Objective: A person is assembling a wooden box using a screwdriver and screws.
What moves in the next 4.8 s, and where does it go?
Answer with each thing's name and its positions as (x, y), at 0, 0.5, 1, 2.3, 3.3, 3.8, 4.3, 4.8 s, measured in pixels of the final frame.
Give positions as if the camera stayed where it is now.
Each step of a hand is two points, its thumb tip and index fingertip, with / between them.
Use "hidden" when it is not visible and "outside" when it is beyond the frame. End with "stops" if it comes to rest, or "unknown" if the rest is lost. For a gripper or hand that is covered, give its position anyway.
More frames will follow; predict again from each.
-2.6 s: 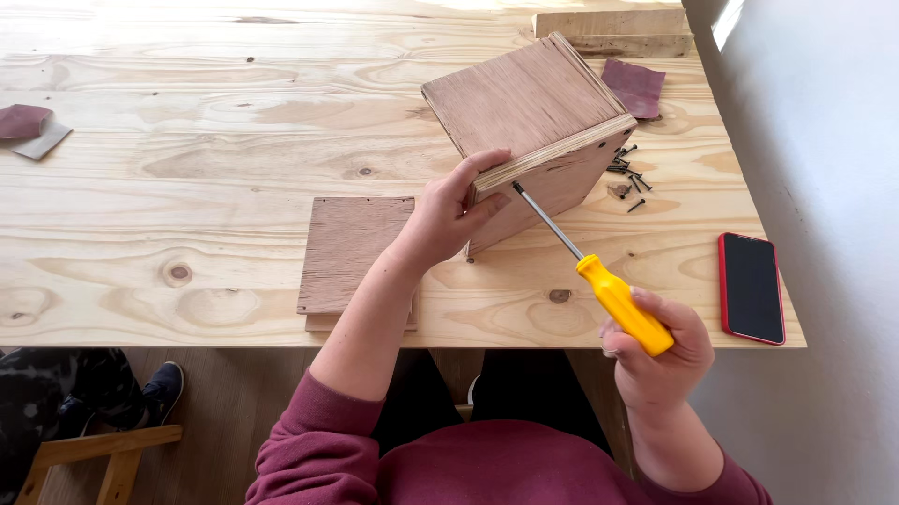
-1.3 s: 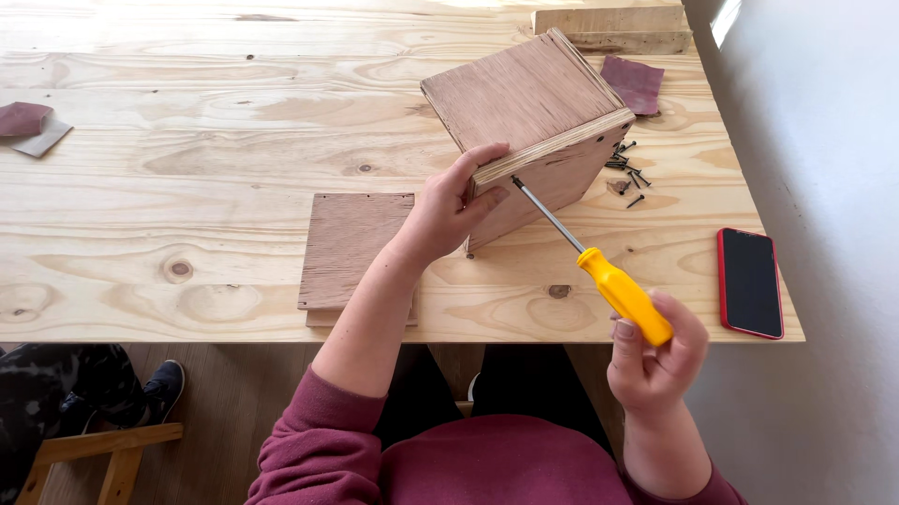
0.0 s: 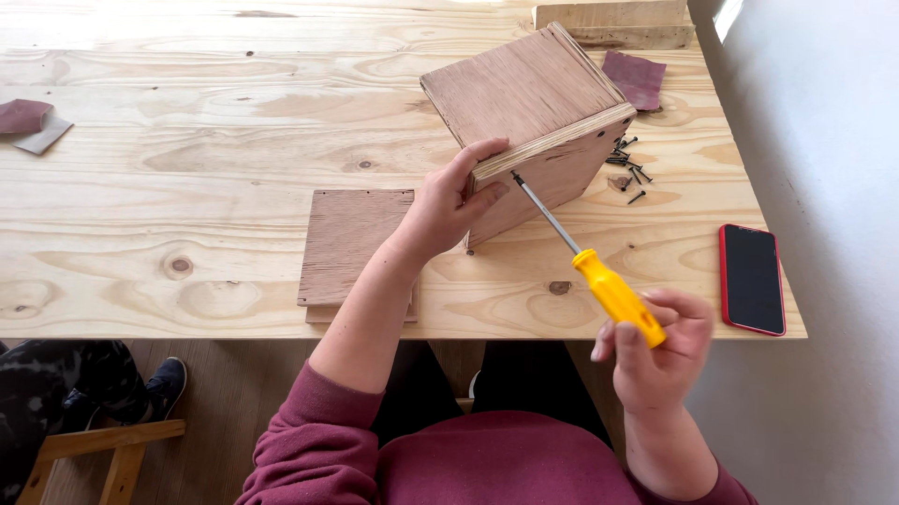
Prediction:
yellow-handled screwdriver: (596, 272) (600, 268) (601, 270) (604, 269) (611, 265) (620, 258) (616, 261) (609, 263)
right hand: (619, 337)/(621, 291) (635, 327)/(656, 292) (654, 331)/(666, 307) (654, 336)/(636, 300) (643, 318)/(673, 305) (669, 316)/(682, 296) (670, 317)/(682, 298) (656, 312)/(672, 281)

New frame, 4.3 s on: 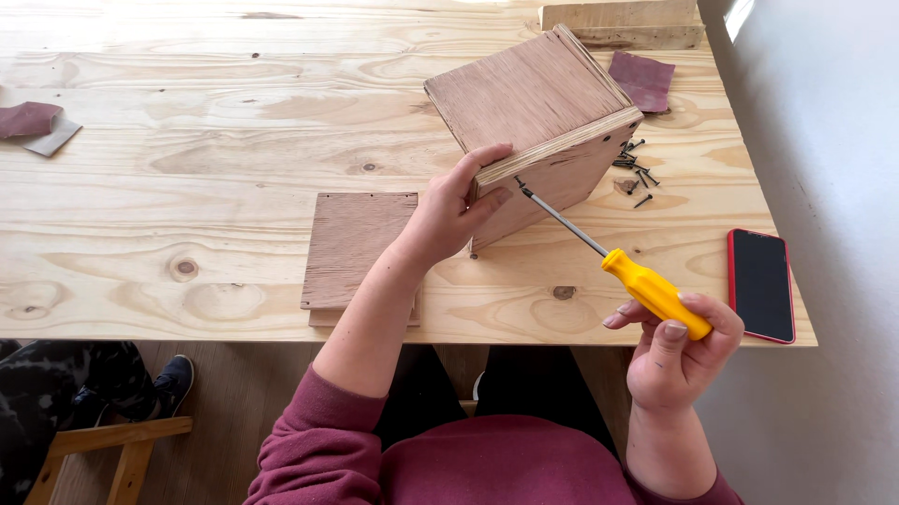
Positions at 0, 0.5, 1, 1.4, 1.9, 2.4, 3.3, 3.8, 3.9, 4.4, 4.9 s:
yellow-handled screwdriver: (622, 267) (615, 268) (597, 283) (611, 272) (617, 258) (613, 263) (600, 273) (602, 270) (605, 268) (615, 263) (612, 264)
right hand: (677, 325)/(690, 305) (663, 319)/(680, 287) (633, 329)/(628, 308) (663, 324)/(648, 293) (680, 277)/(647, 250) (618, 290)/(629, 255) (620, 292)/(603, 276) (617, 281)/(601, 269) (633, 267)/(592, 275) (652, 263)/(611, 264) (640, 266)/(606, 272)

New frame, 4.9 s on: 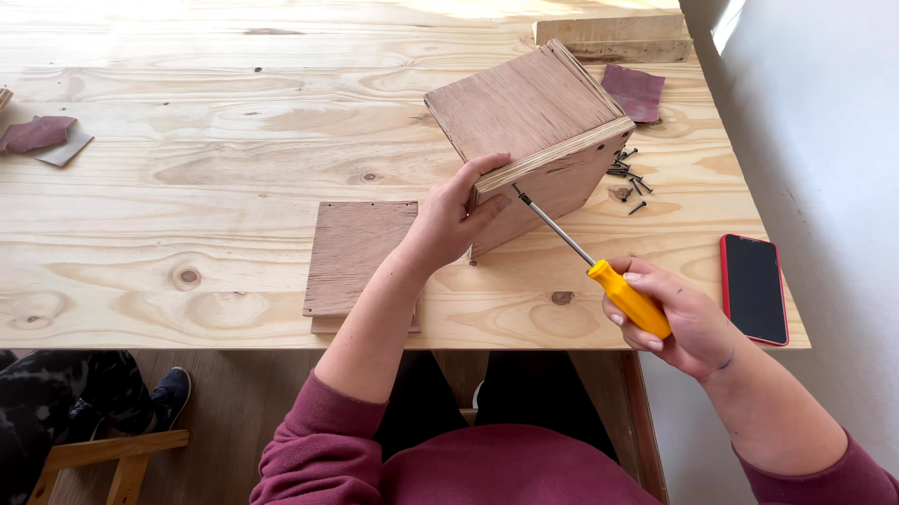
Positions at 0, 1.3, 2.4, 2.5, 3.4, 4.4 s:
right hand: (631, 276)/(598, 282) (610, 286)/(592, 265) (618, 300)/(583, 297) (616, 301)/(580, 299) (614, 295)/(588, 290) (601, 308)/(607, 259)

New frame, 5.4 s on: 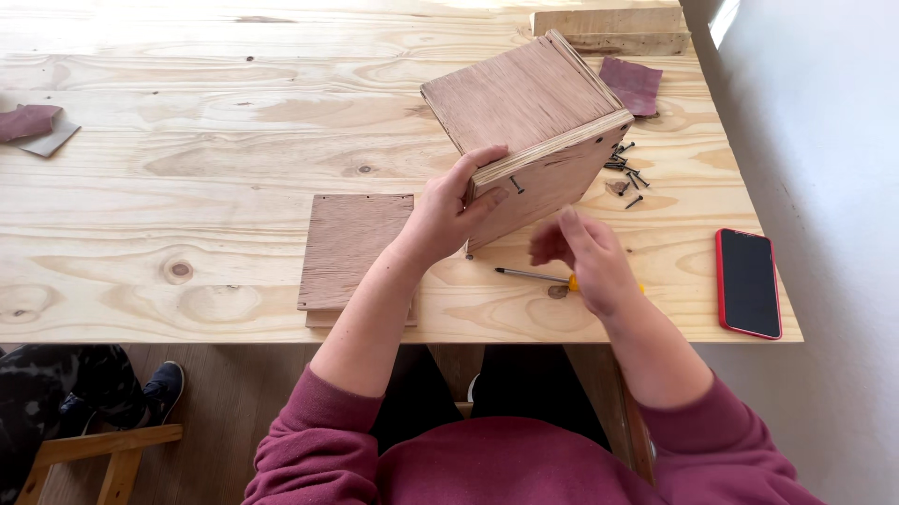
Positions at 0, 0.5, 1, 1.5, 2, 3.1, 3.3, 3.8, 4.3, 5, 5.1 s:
yellow-handled screwdriver: (573, 282) (573, 282) (573, 282) (573, 282) (573, 282) (576, 279) (601, 276) (650, 251) (639, 246) (670, 237) (674, 231)
right hand: (563, 212)/(535, 234) (512, 180)/(515, 211) (510, 189)/(509, 216) (512, 191)/(517, 207) (525, 193)/(530, 203) (578, 304)/(599, 282) (611, 299)/(619, 281) (648, 283)/(665, 261) (639, 274)/(655, 254) (701, 251)/(678, 244) (706, 244)/(676, 241)

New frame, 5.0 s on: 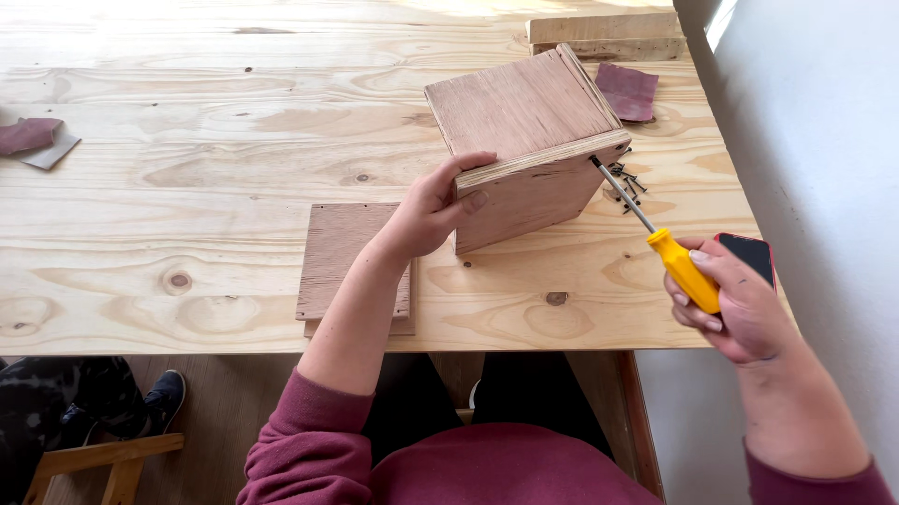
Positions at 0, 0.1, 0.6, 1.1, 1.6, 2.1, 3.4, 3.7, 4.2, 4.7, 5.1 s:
yellow-handled screwdriver: (663, 244) (667, 238) (670, 236) (652, 238) (666, 227) (662, 227) (662, 224) (662, 225) (668, 221) (657, 233) (662, 230)
right hand: (696, 257)/(673, 251) (700, 251)/(671, 247) (713, 242)/(682, 234) (660, 266)/(653, 245) (705, 235)/(675, 245) (678, 245)/(679, 227) (659, 255)/(706, 227) (693, 249)/(694, 243) (691, 248)/(706, 237) (668, 280)/(686, 261) (695, 278)/(732, 254)

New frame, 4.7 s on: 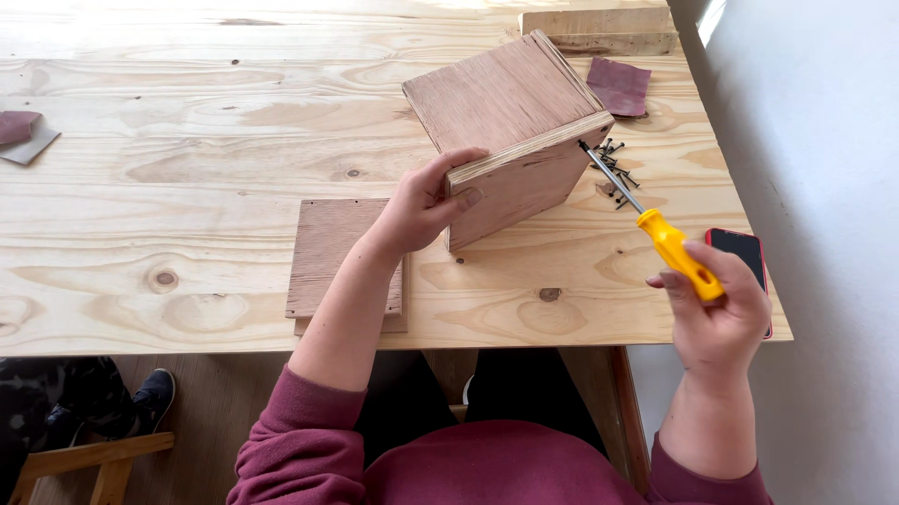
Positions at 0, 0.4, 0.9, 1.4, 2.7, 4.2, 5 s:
right hand: (665, 275)/(684, 255) (692, 273)/(730, 248) (698, 278)/(734, 257) (712, 278)/(721, 252) (712, 293)/(714, 276) (686, 293)/(720, 277) (712, 291)/(712, 272)

